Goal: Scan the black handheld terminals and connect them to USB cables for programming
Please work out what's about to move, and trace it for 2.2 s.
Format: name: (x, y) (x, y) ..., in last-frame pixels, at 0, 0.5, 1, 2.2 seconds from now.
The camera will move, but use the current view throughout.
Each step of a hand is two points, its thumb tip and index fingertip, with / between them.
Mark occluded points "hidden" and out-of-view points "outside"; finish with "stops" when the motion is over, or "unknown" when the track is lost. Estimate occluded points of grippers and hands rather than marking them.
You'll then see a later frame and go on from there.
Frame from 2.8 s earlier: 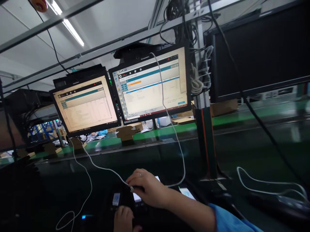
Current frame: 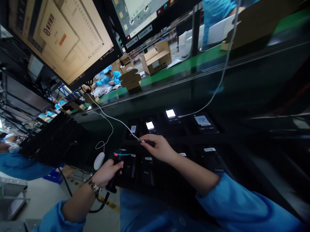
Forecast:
black handheld terminal: (130, 167) (130, 167) (130, 167) (95, 168)
white USB cable: (114, 119) (108, 120) (104, 125) (101, 125)
black barcode scanner with blue light: (118, 164) (103, 156) (101, 159) hidden
left hand: (126, 161)/(122, 166) (113, 153)/(111, 157) (133, 165)/(127, 156) (99, 167)/(113, 154)
right hand: (142, 141)/(138, 140) (139, 144)/(135, 144) (130, 150)/(127, 151) (109, 162)/(107, 168)

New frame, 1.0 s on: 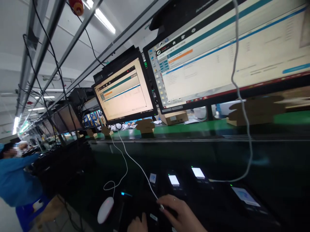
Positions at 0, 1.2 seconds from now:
black handheld terminal: (152, 223) (120, 210)
left hand: outside/(144, 214) (121, 212)/(135, 201)
right hand: (161, 203)/(156, 204) (137, 210)/(132, 217)

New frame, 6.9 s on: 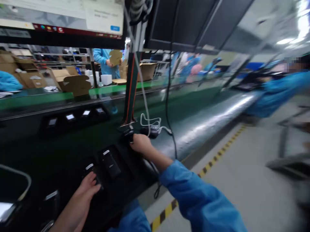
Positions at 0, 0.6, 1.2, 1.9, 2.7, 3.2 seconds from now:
black handheld terminal: (111, 163) (111, 163) (110, 159) (96, 179) (88, 200) (101, 193)
white USB cable: (143, 81) (117, 55) (126, 77) (117, 79) (121, 62) (126, 72)
black barcode scanner: (130, 146) (130, 155) (133, 158) (130, 168) (130, 145) (129, 147)
left hand: (98, 185)/(94, 173) (111, 160)/(114, 162) (120, 161)/(115, 155) (112, 179)/(106, 170) (92, 182)/(99, 180) (101, 184)/(108, 183)

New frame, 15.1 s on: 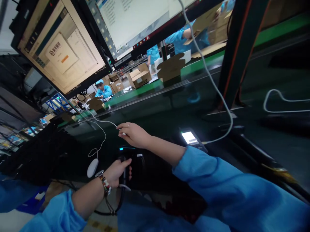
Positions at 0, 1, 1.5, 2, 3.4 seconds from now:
black handheld terminal: (139, 168) (139, 168) (138, 163) (117, 168) (94, 166)
white USB cable: (103, 121) (101, 121) (104, 126) hidden (97, 127)
black barcode scanner with blue light: (125, 159) (104, 159) (102, 162) stops
left hand: (130, 159)/(130, 164) (112, 161)/(105, 165) (139, 152)/(141, 158) (109, 166)/(120, 161) (91, 169)/(99, 161)

